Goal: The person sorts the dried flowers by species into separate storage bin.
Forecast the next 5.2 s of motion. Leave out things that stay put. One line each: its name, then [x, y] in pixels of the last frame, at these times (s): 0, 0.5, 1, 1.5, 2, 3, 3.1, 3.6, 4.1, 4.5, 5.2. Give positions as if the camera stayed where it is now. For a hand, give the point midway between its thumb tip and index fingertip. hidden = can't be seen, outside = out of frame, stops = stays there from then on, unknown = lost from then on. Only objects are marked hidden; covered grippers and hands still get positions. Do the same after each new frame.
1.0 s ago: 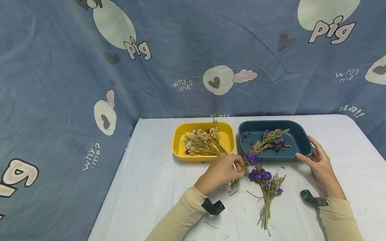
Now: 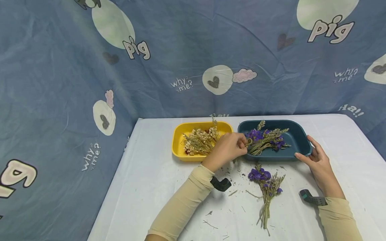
purple dried flower bunch: [250, 141] [257, 132] [263, 128] [264, 133] [262, 135] [265, 138] [265, 138] [262, 136] stops
left hand: [240, 147] [247, 137] [253, 132] [250, 134] [248, 137] [251, 140] [250, 139] [251, 139] [255, 146] [257, 160] [264, 187]

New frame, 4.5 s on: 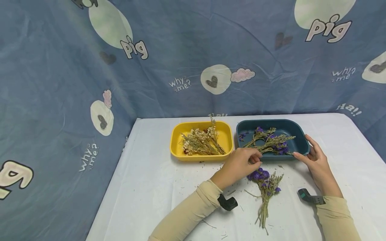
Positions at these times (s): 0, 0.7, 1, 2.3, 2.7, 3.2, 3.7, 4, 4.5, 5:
purple dried flower bunch with pale green sprigs: [267, 193] [267, 193] [268, 194] [269, 196] [272, 196] [270, 191] [270, 187] [269, 184] [266, 180] [262, 171]
left hand: [255, 160] [262, 187] [262, 191] [262, 197] [264, 197] [263, 192] [262, 189] [261, 186] [259, 182] [253, 173]

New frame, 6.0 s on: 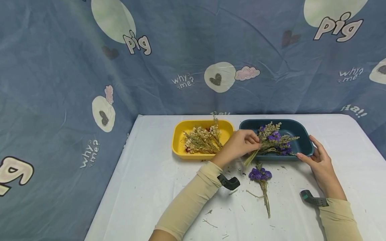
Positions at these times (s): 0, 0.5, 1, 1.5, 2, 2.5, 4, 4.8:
purple dried flower bunch with pale green sprigs: [261, 143] [263, 138] [269, 136] [269, 139] [271, 141] stops
left hand: [254, 145] [256, 139] [261, 135] [261, 138] [261, 141] [259, 140] [257, 151] [261, 182]

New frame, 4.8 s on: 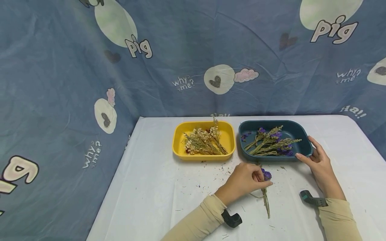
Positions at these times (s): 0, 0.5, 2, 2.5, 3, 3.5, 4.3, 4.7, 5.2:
purple dried flower bunch tied with twine: [263, 185] [264, 186] [263, 187] [263, 187] [264, 186] [267, 184] [267, 170] [262, 154] [263, 140]
left hand: [260, 182] [261, 192] [254, 188] [254, 187] [256, 188] [260, 186] [259, 172] [254, 157] [255, 143]

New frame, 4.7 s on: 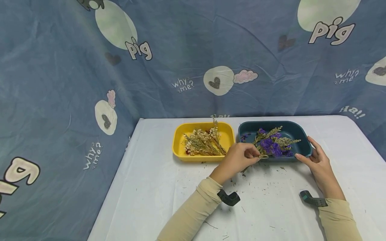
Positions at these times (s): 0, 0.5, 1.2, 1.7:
purple dried flower bunch tied with twine: [261, 155] [263, 141] [264, 136] [262, 139]
left hand: [253, 158] [254, 143] [256, 136] [252, 137]

